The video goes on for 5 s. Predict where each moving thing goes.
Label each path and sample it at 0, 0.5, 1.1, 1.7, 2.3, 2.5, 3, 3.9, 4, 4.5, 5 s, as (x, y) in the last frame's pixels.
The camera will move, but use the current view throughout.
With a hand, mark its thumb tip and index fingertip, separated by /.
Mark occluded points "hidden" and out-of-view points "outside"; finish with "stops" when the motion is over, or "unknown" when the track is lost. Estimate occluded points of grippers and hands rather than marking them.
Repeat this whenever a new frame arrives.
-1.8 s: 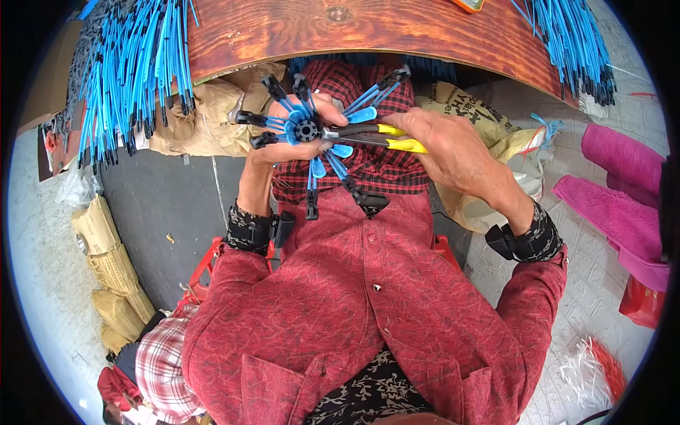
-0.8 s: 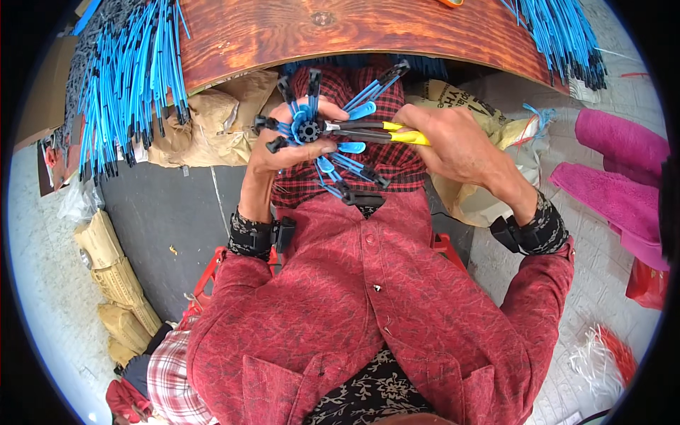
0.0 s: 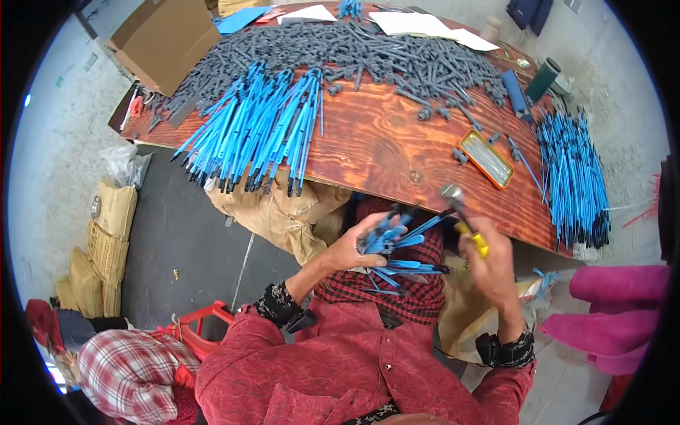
yellow-handled pliers: (465, 223) (486, 198) (486, 197) (482, 193) (493, 197) stops
blue umbrella frame with black hub: (385, 242) (265, 174) (247, 89) (253, 119) hidden hidden hidden hidden hidden hidden hidden
bundle of blue umbrella ribs: hidden hidden hidden hidden hidden (547, 178) (537, 180) (520, 173) (518, 173) (555, 182) (491, 146)
left hand: (384, 265)/(396, 215) (234, 179)/(272, 148) (252, 86)/(260, 65) (259, 132)/(263, 109) (414, 180)/(421, 168) (412, 172)/(418, 166) (409, 178)/(414, 173) (462, 197)/(466, 189) (462, 190)/(466, 184) (464, 179)/(472, 167) (464, 111)/(471, 120)
right hand: (464, 242)/(465, 229) (483, 213)/(498, 195) (482, 212)/(498, 195) (474, 213)/(494, 193) (544, 210)/(552, 206) (560, 194)/(560, 200) (544, 217)/(550, 216) (537, 212)/(539, 208) (535, 214)/(539, 210) (571, 197)/(564, 207) (511, 215)/(513, 212)

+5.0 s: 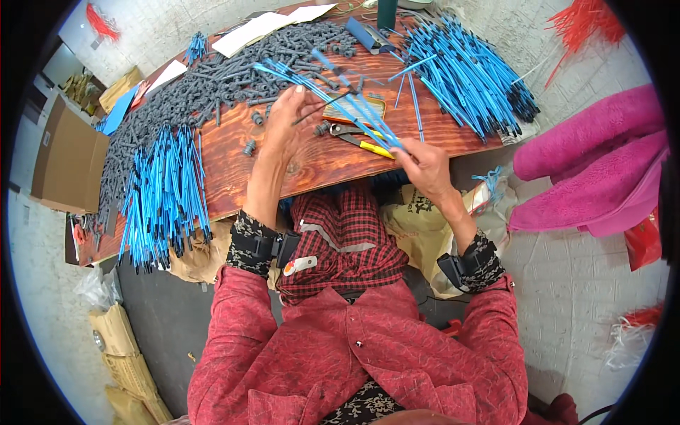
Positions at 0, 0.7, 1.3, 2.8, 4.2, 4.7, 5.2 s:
bundle of blue umbrella ribs: (340, 101) (271, 137) (270, 146) (288, 150) (304, 171) stops
left hand: (302, 87)/(315, 90) (257, 103)/(277, 94) (266, 114)/(269, 116) (247, 138)/(262, 120) (268, 144)/(265, 148) (266, 146)/(268, 148) (276, 152)/(279, 145)
right hand: (399, 148)/(399, 144) (440, 135)/(445, 125) (450, 154)/(450, 126) (354, 187)/(357, 183) (349, 197)/(350, 198) stops

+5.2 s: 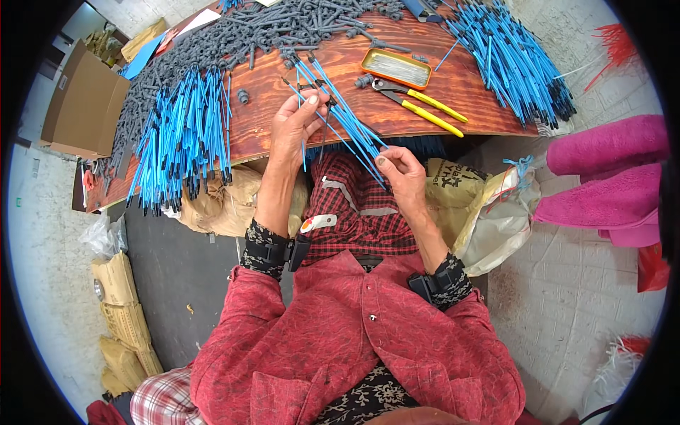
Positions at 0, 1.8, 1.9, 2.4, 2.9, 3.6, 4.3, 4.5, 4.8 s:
bundle of blue umbrella ribs: (340, 121) (330, 117) (323, 118) (318, 137) (324, 148) (309, 156) (298, 170) (284, 167) (304, 181)
left hand: (312, 98)/(316, 92) (292, 85)/(295, 85) (291, 84)/(292, 85) (285, 96)/(288, 93) (321, 119)/(316, 112) (305, 140)/(303, 136) (289, 173)/(301, 169) (269, 157)/(280, 158) (277, 146)/(281, 139)
right hand: (380, 159)/(380, 156) (381, 150)/(387, 144) (370, 158)/(376, 152) (388, 131)/(389, 128) (340, 144)/(348, 125) (327, 178)/(337, 179) (324, 135)/(321, 125) (312, 175)/(296, 184) (315, 180)/(303, 186)

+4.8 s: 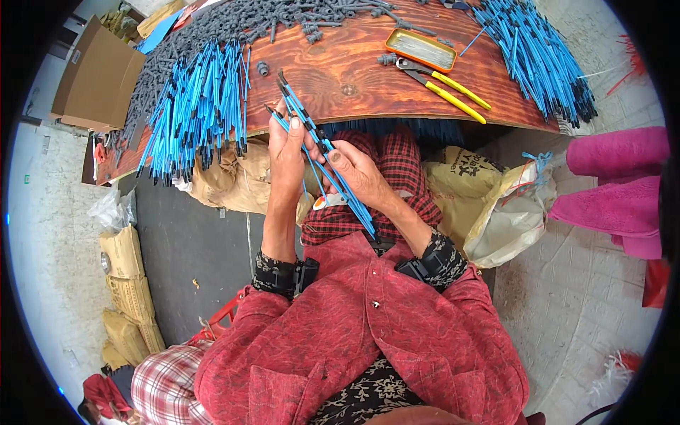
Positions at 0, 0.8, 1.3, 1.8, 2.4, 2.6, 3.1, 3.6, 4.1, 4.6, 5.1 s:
bundle of blue umbrella ribs: (322, 154) (324, 158) (337, 169) (336, 100) (361, 99) (362, 103) (362, 106) (363, 109) (349, 111) (351, 113) (354, 115)
blue hinged umbrella rib: hidden hidden hidden hidden (506, 58) (509, 65) (466, 47) (387, 71) (387, 71) (393, 60) (367, 75)
left hand: (296, 117)/(301, 110) (316, 129)/(316, 116) (334, 137)/(340, 132) (341, 78)/(346, 62) (349, 66)/(353, 52) (352, 67)/(355, 51) (351, 64)/(355, 57) (344, 65)/(349, 54) (318, 59)/(326, 60) (312, 59)/(328, 59) (326, 58)/(330, 56)
right hand: (333, 153)/(320, 160) (347, 152)/(331, 164) (350, 164)/(324, 181) (387, 130)/(386, 127) (502, 62)/(510, 56) (509, 60)/(517, 56) (468, 59)/(473, 52) (402, 87)/(402, 81) (428, 106)/(425, 113) (424, 106)/(412, 116) (398, 123)/(392, 130)

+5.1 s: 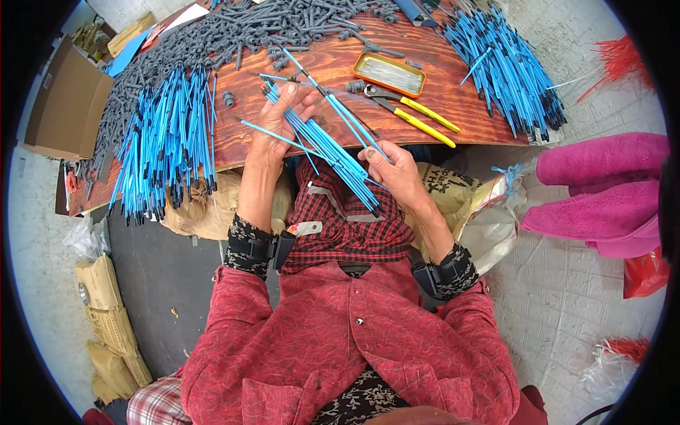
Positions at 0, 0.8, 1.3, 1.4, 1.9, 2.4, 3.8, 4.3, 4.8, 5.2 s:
bundle of blue umbrella ribs: (322, 146) (315, 142) (314, 146) (310, 148) (318, 150) (305, 144) stops
blue hinged umbrella rib: (335, 104) (328, 120) (334, 122) (332, 122) hidden hidden hidden hidden hidden hidden
small bunch of blue umbrella ribs: hidden hidden hidden hidden hidden hidden hidden hidden (519, 64) (489, 32)
left hand: (293, 88)/(296, 85) (288, 91)/(289, 82) (299, 94)/(306, 87) (300, 96)/(305, 92) (286, 103)/(299, 96) (287, 90)/(294, 78) stops
right hand: (367, 153)/(361, 160) (359, 168)/(351, 165) (357, 173)/(359, 154) (355, 174)/(357, 156) (338, 187)/(356, 164) (438, 103)/(438, 95) (545, 109)/(547, 109) (540, 100)/(542, 103) (527, 74)/(532, 75) (510, 50)/(512, 47)

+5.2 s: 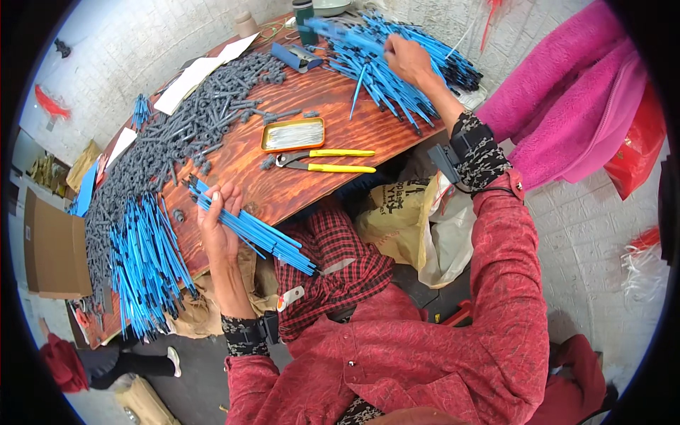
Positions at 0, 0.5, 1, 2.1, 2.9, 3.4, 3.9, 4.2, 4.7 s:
bundle of blue umbrella ribs: (250, 227) (251, 227) (251, 228) (250, 226) (258, 226) (258, 225) (258, 222) (260, 217) (268, 212)
small bunch of blue umbrella ribs: (361, 42) (341, 98) (352, 123) (346, 102) (256, 136) (237, 185) (242, 177) (253, 170) (240, 155)
left hand: (216, 194)/(216, 188) (217, 196)/(217, 188) (216, 194)/(217, 187) (219, 193)/(218, 186) (225, 182)/(226, 177) (217, 189)/(214, 186) (217, 188)/(215, 188) (213, 193)/(208, 195) (224, 187)/(220, 185)
right hand: (388, 47)/(389, 43) (369, 89)/(374, 80) (392, 121)/(403, 118) (372, 126)/(378, 137) (309, 166)/(309, 173) (290, 222)/(289, 189) (299, 195)/(297, 193) (318, 185)/(311, 193) (310, 170)/(300, 173)

